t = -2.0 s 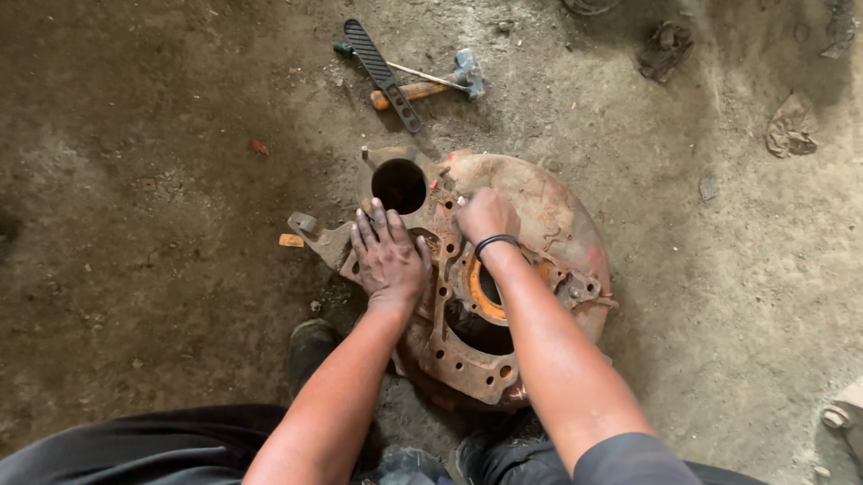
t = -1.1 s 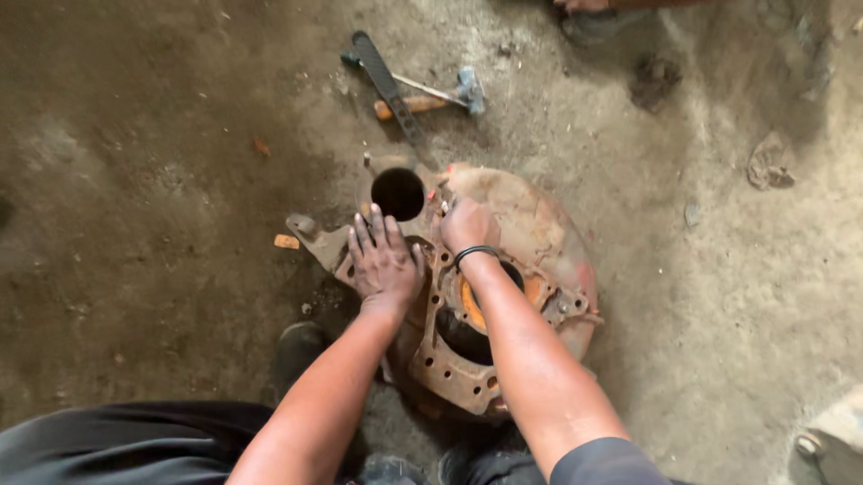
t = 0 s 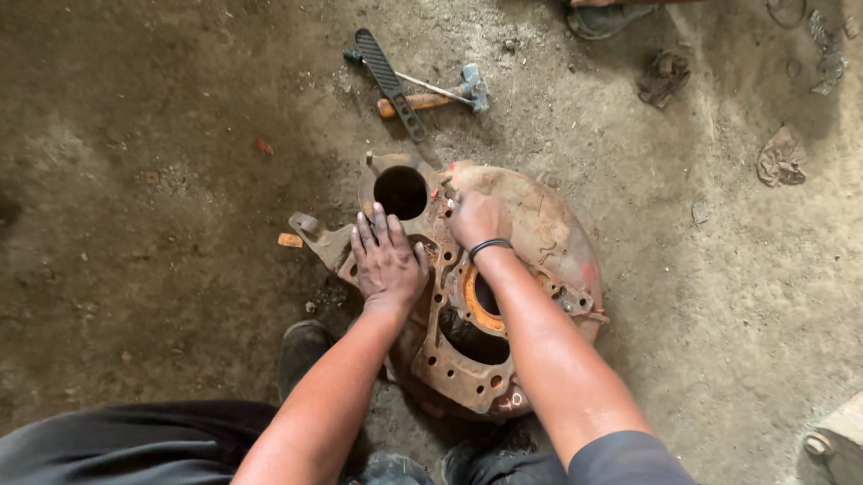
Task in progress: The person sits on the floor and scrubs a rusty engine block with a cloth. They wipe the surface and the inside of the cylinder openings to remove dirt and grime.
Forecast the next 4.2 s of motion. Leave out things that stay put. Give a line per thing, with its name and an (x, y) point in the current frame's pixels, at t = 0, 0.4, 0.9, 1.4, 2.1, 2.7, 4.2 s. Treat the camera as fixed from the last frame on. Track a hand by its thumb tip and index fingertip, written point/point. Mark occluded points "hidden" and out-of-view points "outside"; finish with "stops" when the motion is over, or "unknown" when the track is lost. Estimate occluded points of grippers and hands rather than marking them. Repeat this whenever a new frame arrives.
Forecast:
small metal scraper blade: (452, 203) (450, 204) (449, 199) (447, 203) (441, 210) (435, 216) (454, 211)

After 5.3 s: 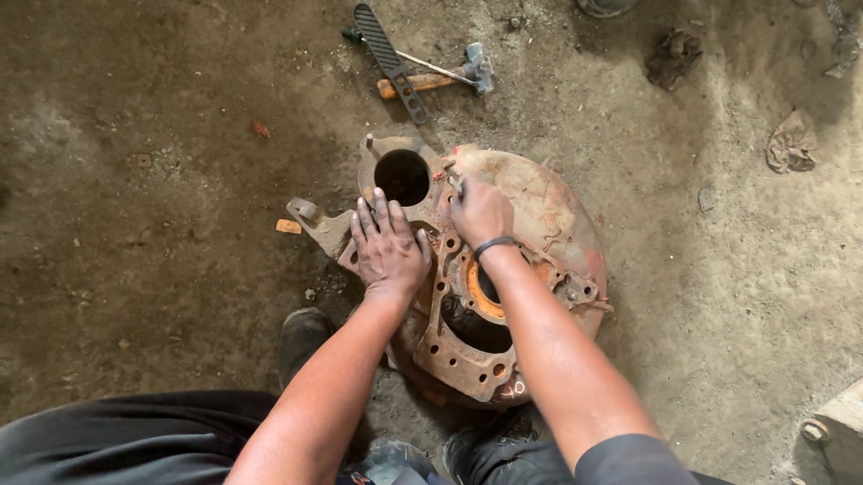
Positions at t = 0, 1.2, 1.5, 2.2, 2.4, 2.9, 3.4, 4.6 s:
small metal scraper blade: (460, 190) (481, 193) (462, 194) (456, 207) (456, 217) (478, 196) (463, 207) (456, 199)
right hand: (458, 196)/(463, 194) (473, 192)/(488, 195) (469, 196)/(470, 205) (458, 205)/(456, 216) (454, 209)/(448, 212) (480, 188)/(468, 190) (462, 209)/(465, 214) (475, 201)/(470, 201)

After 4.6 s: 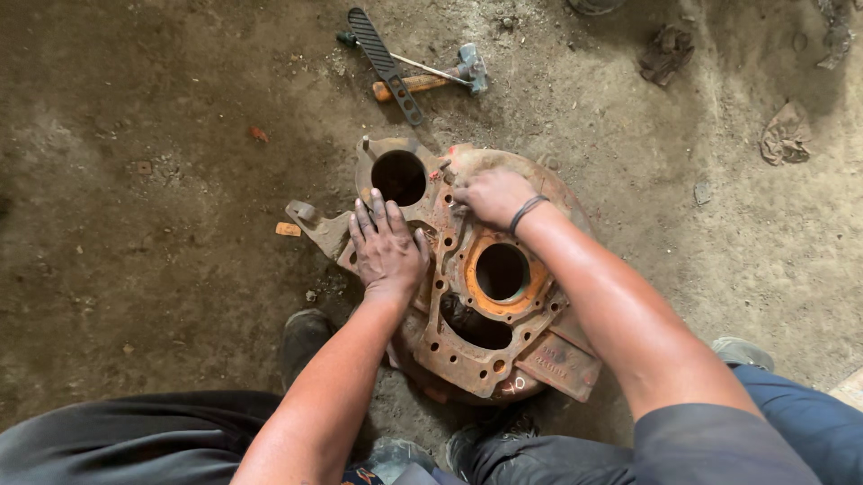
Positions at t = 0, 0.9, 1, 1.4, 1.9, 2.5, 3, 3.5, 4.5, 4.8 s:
small metal scraper blade: (450, 199) (479, 175) (500, 172) (459, 212) (457, 201) (452, 198) (459, 196) (458, 201) stops
right hand: (469, 201)/(464, 201) (462, 179)/(465, 188) (480, 169)/(487, 189) (456, 209)/(453, 225) (455, 206)/(457, 211) (456, 206)/(458, 203) (469, 199)/(467, 196) (448, 193)/(454, 202) (463, 216)/(458, 211) (456, 206)/(461, 212)

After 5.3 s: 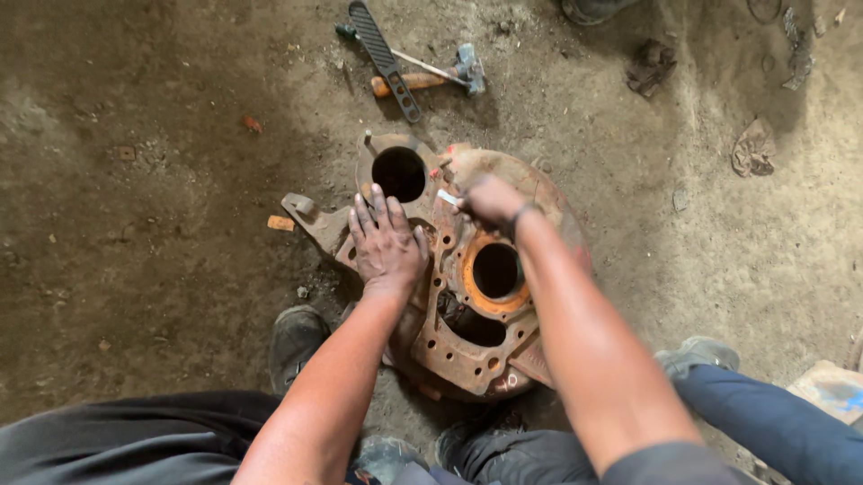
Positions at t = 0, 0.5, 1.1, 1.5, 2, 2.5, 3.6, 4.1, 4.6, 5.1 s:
small metal scraper blade: (452, 199) (466, 222) (464, 231) (476, 218) (450, 231) (442, 221) (432, 206) (432, 226) (434, 204) (436, 196)
left hand: (418, 231)/(388, 196) (413, 230)/(381, 195) (411, 234)/(381, 198) (414, 230)/(381, 193) (412, 228)/(379, 191) (420, 253)/(383, 189) (410, 267)/(368, 196) stops
right hand: (468, 202)/(459, 213) (473, 219)/(473, 221) (478, 231)/(474, 227) (483, 231)/(480, 204) (461, 257)/(449, 226) (451, 239)/(438, 216) (443, 219)/(430, 202) (440, 250)/(428, 229) (443, 220)/(429, 199) (443, 211)/(431, 190)

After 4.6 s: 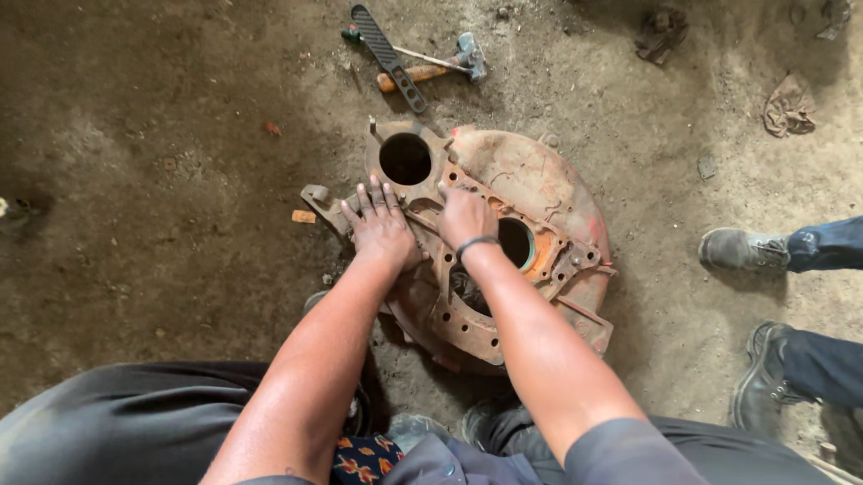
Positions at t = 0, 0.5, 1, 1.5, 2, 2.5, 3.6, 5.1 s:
small metal scraper blade: (442, 189) (444, 180) (453, 209) (453, 214) (455, 201) (453, 216) (463, 209) (468, 209)
right hand: (451, 203)/(438, 185) (450, 194)/(439, 176) (467, 230)/(449, 208) (466, 235)/(449, 210) (465, 217)/(451, 200) (468, 238)/(449, 215) (477, 231)/(460, 212) (486, 226)/(470, 216)

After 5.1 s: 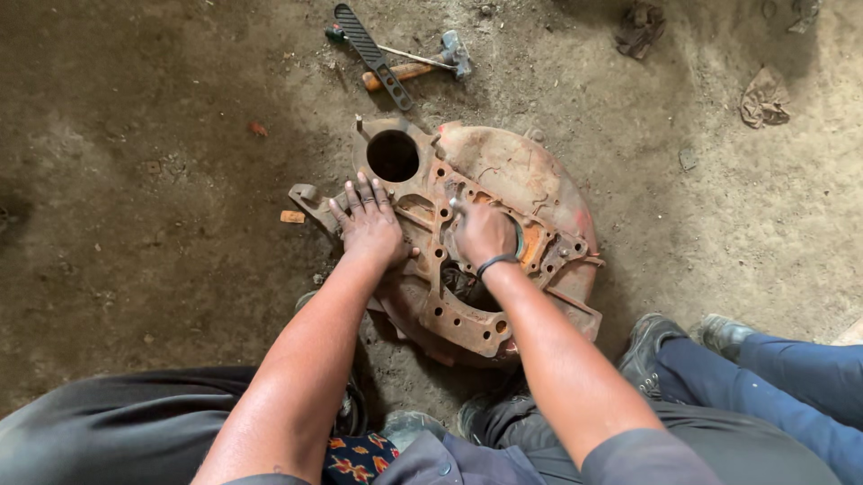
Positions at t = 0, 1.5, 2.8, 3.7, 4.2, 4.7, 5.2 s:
small metal scraper blade: (454, 203) (449, 189) (463, 202) (467, 181) (472, 203) (471, 197) hidden
right hand: (473, 219)/(457, 210) (451, 197)/(449, 196) (466, 215)/(462, 200) (480, 197)/(469, 187) (486, 220)/(474, 205) (482, 210)/(472, 201) (491, 188)/(491, 195)

